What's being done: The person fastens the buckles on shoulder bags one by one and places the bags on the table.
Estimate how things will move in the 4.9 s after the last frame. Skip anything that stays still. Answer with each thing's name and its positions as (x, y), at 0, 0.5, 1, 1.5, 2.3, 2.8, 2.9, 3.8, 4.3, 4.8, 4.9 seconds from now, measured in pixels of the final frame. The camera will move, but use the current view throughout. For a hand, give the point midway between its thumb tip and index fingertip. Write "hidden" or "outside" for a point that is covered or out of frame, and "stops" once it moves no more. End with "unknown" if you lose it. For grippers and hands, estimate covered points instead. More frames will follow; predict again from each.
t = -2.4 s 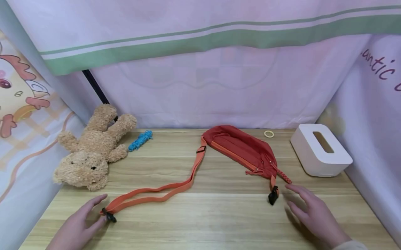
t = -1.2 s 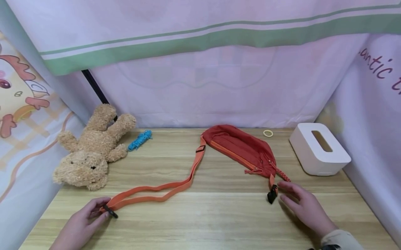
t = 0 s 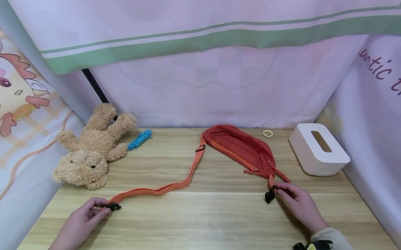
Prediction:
left hand: (109, 206) (105, 208) (105, 206) (106, 205) (116, 201) stops
right hand: (272, 186) (271, 186) (271, 186) (272, 187) (271, 190) (269, 189) (268, 189) (262, 190) (259, 192) (255, 193) (254, 193)

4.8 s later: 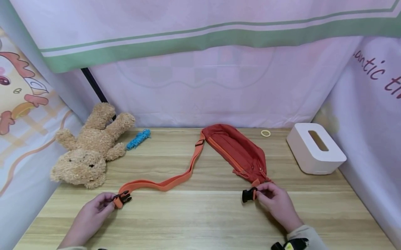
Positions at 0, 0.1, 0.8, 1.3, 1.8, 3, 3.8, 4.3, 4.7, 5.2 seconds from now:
left hand: (115, 199) (115, 199) (115, 199) (116, 200) (116, 199) (116, 199) (116, 199) (116, 199) (117, 200) (125, 198)
right hand: (253, 192) (252, 192) (244, 193) (241, 194) (239, 195) (227, 197) (222, 199) stops

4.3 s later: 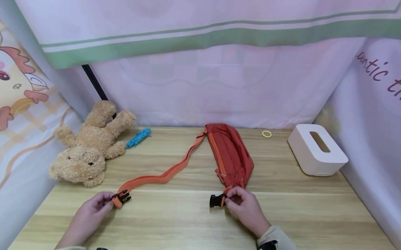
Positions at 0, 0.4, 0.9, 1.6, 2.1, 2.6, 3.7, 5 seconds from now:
left hand: (115, 198) (116, 198) (124, 197) (130, 197) (134, 198) (139, 199) (149, 199) (156, 199)

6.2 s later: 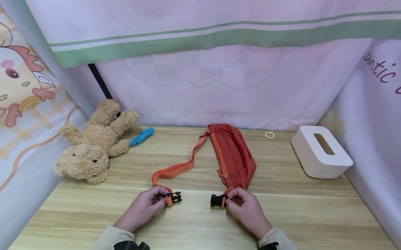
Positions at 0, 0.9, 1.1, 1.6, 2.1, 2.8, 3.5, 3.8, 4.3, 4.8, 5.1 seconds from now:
left hand: (166, 199) (171, 199) (173, 199) (176, 199) (179, 198) (181, 198) (184, 199) (186, 199) (190, 199) (194, 199) (195, 199)

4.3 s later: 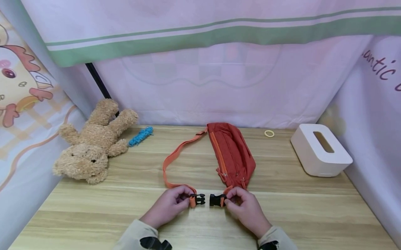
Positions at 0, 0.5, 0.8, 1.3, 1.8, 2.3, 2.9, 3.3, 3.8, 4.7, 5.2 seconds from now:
left hand: (190, 199) (193, 198) (195, 199) (198, 198) (200, 197) (201, 197) (200, 197) (200, 198) (201, 198) stops

